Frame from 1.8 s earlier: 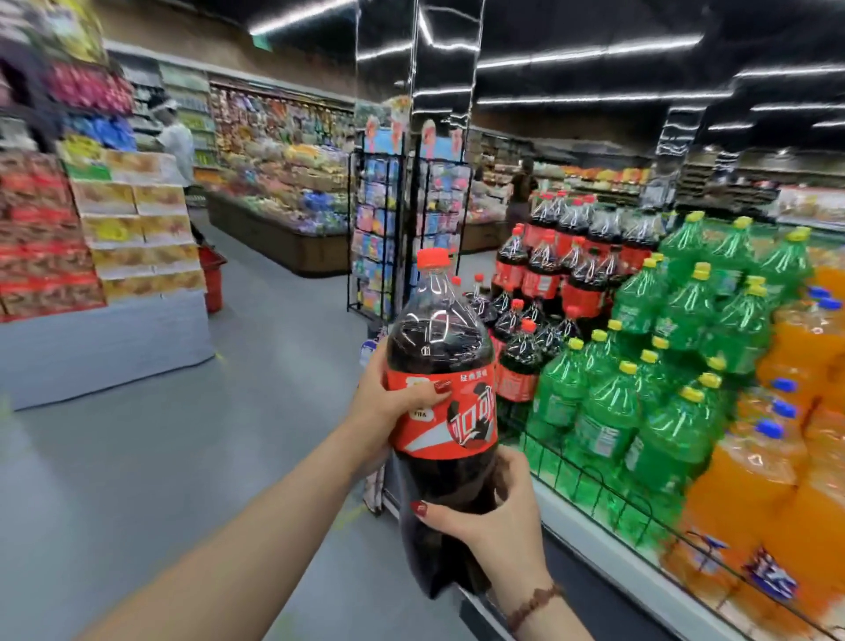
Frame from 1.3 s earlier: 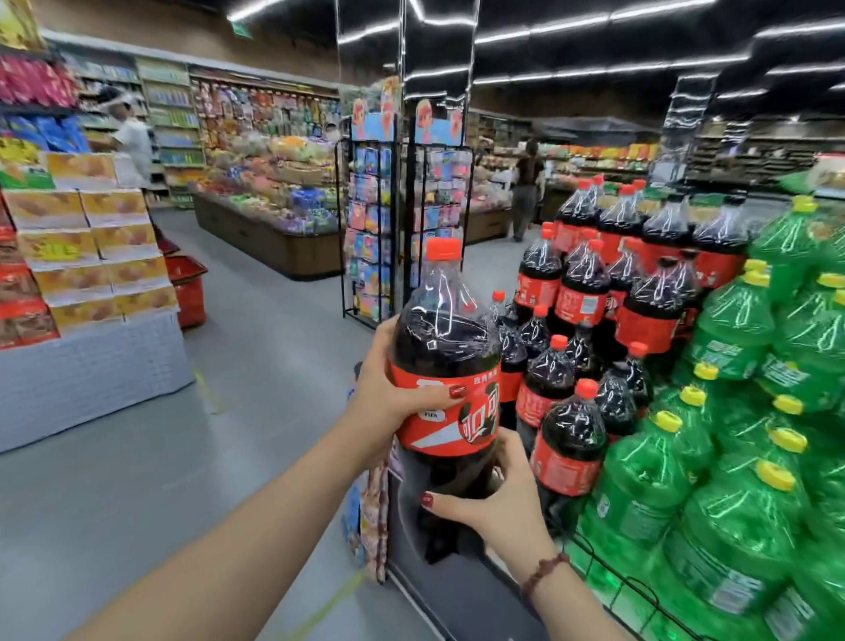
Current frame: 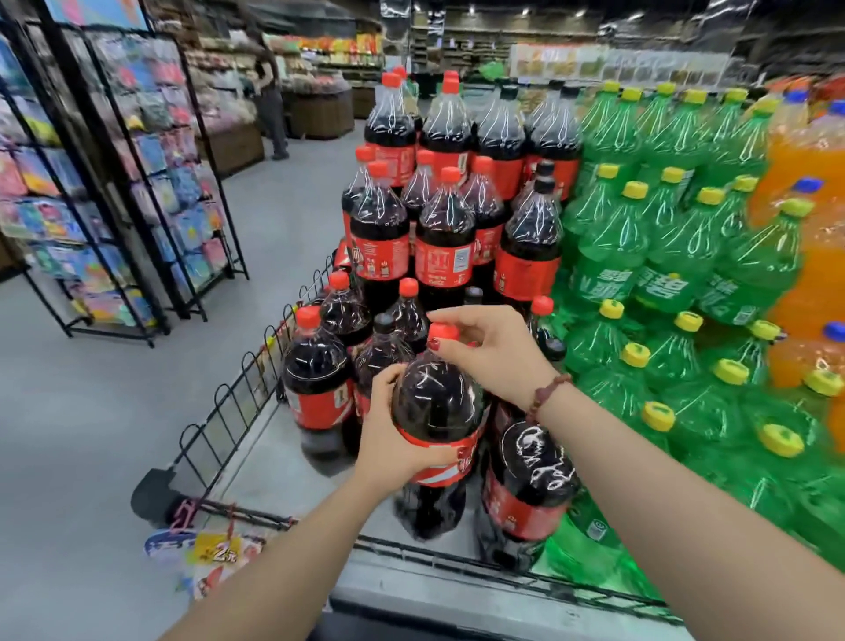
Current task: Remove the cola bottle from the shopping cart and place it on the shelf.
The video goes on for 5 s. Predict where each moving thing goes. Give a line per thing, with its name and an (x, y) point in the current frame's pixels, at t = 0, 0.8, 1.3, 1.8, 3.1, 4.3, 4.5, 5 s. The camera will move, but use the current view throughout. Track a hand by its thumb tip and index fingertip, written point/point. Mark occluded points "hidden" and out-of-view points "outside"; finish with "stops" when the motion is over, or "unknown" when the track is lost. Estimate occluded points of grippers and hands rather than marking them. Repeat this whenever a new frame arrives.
large cola bottle with red label: (436, 436) (450, 461) (445, 463) (450, 458) stops
left hand: (463, 452)/(415, 370) (469, 488)/(435, 410) (433, 473)/(416, 417) outside/(578, 579) unknown
right hand: (437, 344)/(428, 316) (456, 400)/(450, 369) (485, 441)/(495, 410) outside unknown

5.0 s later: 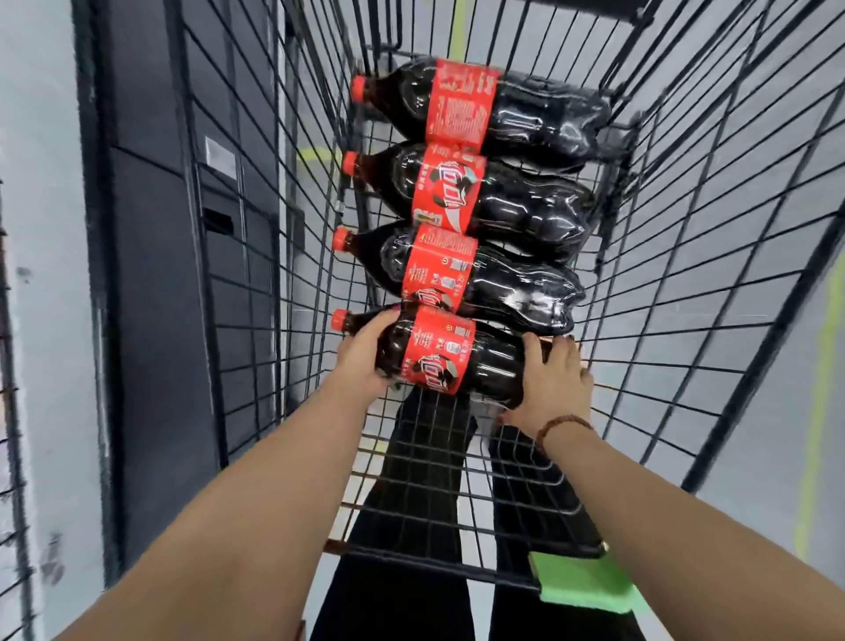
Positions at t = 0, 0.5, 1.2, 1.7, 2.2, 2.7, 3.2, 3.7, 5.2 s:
large cola bottle with red label: (446, 353) (443, 355) hidden hidden hidden hidden hidden hidden outside
left hand: (407, 315)/(396, 326) (402, 299)/(375, 301) unknown
right hand: (493, 410)/(531, 331) (511, 427)/(538, 340) unknown

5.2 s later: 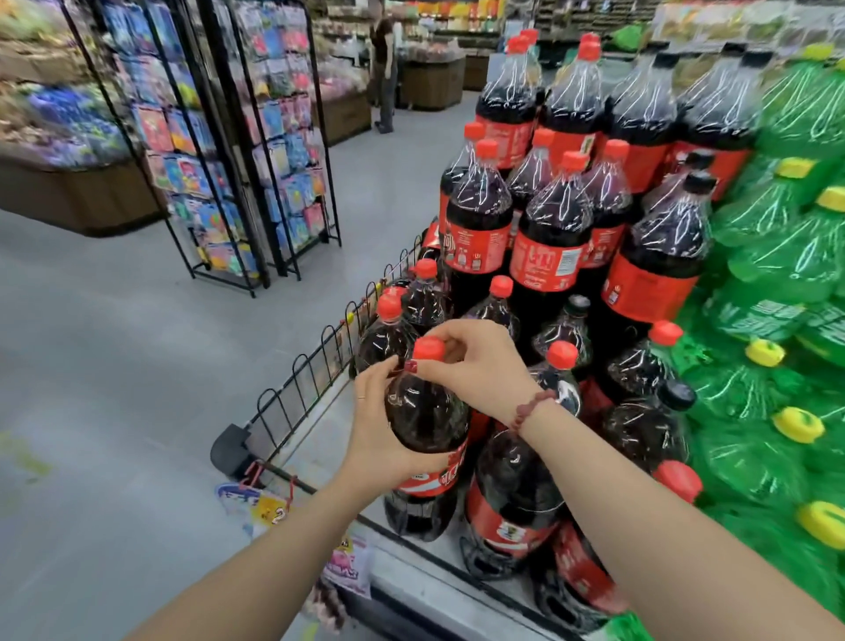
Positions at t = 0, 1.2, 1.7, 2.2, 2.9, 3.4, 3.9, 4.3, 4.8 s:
left hand: (453, 451)/(407, 360) (431, 510)/(416, 417) (399, 494)/(400, 426) outside unknown
right hand: (409, 364)/(423, 357) (417, 396)/(423, 391) (443, 471)/(453, 436) outside unknown

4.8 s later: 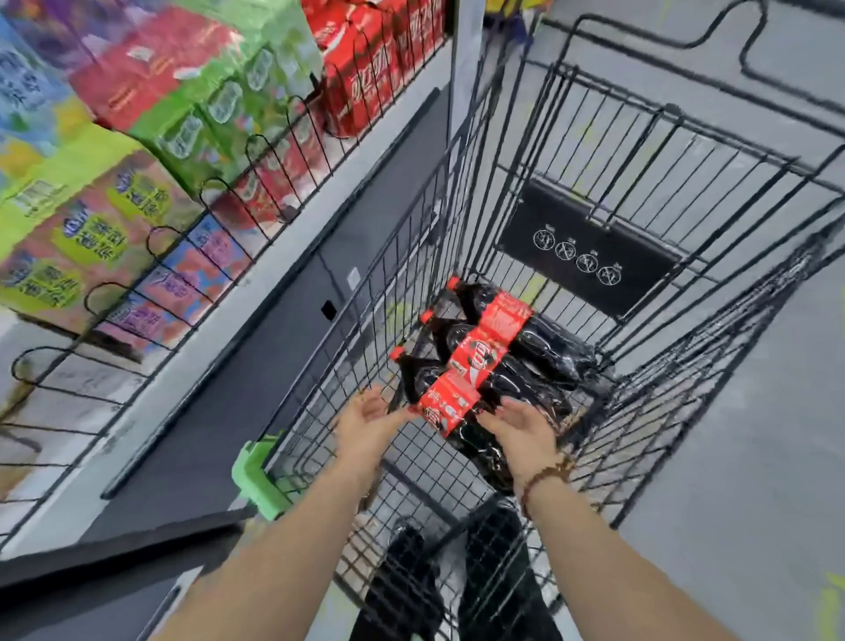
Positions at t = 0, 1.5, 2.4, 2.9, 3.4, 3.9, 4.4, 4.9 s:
large cola bottle with red label: (456, 407) (460, 396) (148, 573) hidden hidden hidden hidden hidden
left hand: (417, 413)/(387, 392) (473, 375)/(421, 358) unknown
right hand: (476, 416)/(495, 401) (463, 468)/(504, 429) outside/(333, 398) unknown

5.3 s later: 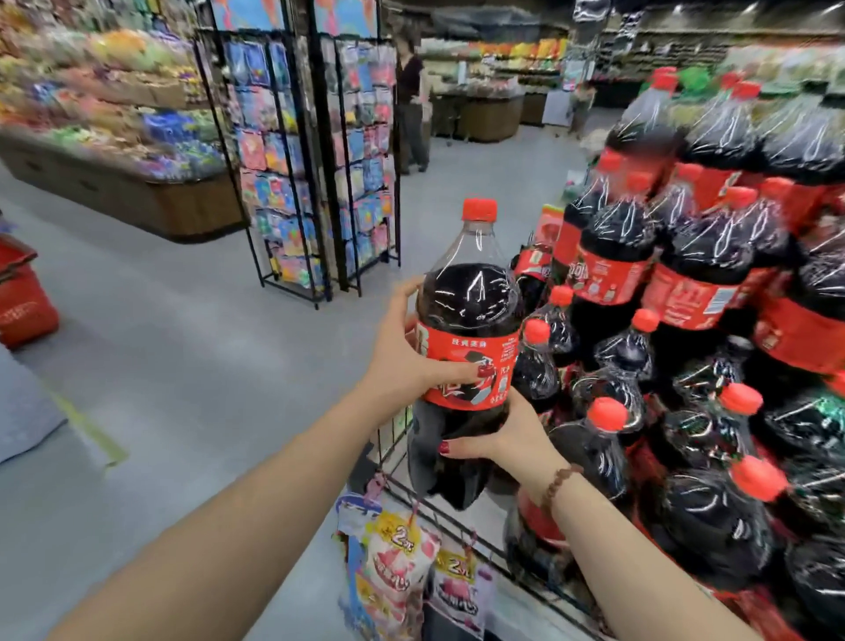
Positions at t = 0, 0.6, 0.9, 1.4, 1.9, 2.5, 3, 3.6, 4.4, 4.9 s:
large cola bottle with red label: (463, 363) (467, 361) (465, 383) (474, 425) (473, 433) (461, 435) (472, 454) hidden hidden hidden
left hand: (481, 382)/(436, 288) (482, 386)/(472, 297) (479, 420)/(483, 331) (492, 475)/(494, 375) (493, 488)/(494, 387) (477, 479)/(485, 383) (498, 487)/(486, 400) unknown
right hand: (441, 453)/(467, 392) (495, 377)/(501, 349) (503, 295)/(527, 281) (508, 365)/(513, 350) (501, 379)/(509, 359) (495, 389)/(510, 367) (656, 628)/(677, 604) unknown

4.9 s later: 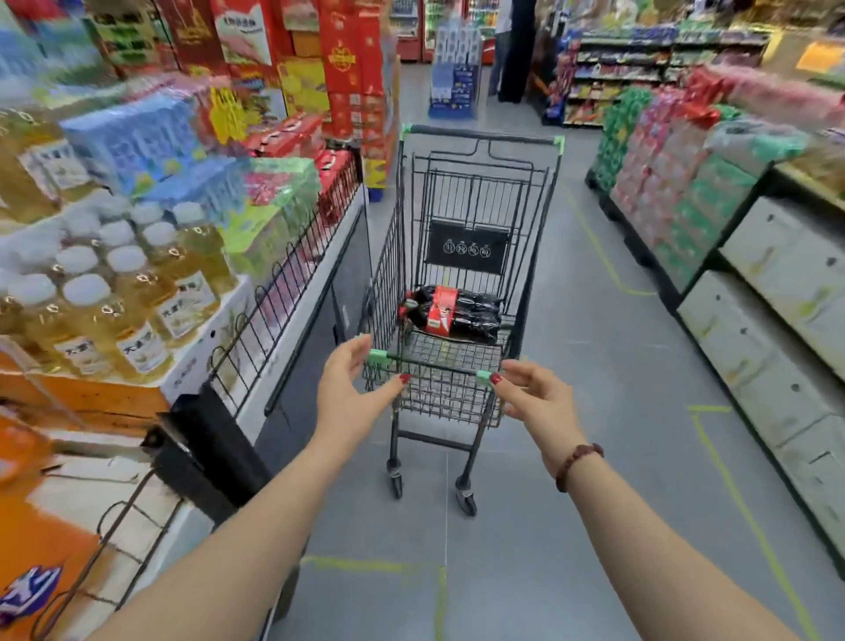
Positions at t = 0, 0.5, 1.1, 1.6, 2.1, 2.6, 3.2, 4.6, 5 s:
large cola bottle with red label: (449, 320) (449, 320) (449, 320) (449, 320) (445, 318) (447, 325) (450, 297) (407, 95) (221, 369)
left hand: (404, 376)/(374, 335) (439, 296)/(417, 277) (436, 277)/(419, 271) (430, 298)/(414, 301) (422, 310)/(422, 311) (424, 308)/(424, 313) (441, 269)/(431, 271) (420, 85)/(352, 94) (231, 374)/(97, 369)
right hand: (496, 381)/(500, 365) (498, 302)/(501, 295) (484, 270)/(488, 268) (468, 286)/(476, 290) (448, 311)/(462, 305) (453, 331)/(462, 309) (453, 311)/(467, 297) (443, 148)/(394, 123) (360, 436)/(226, 404)

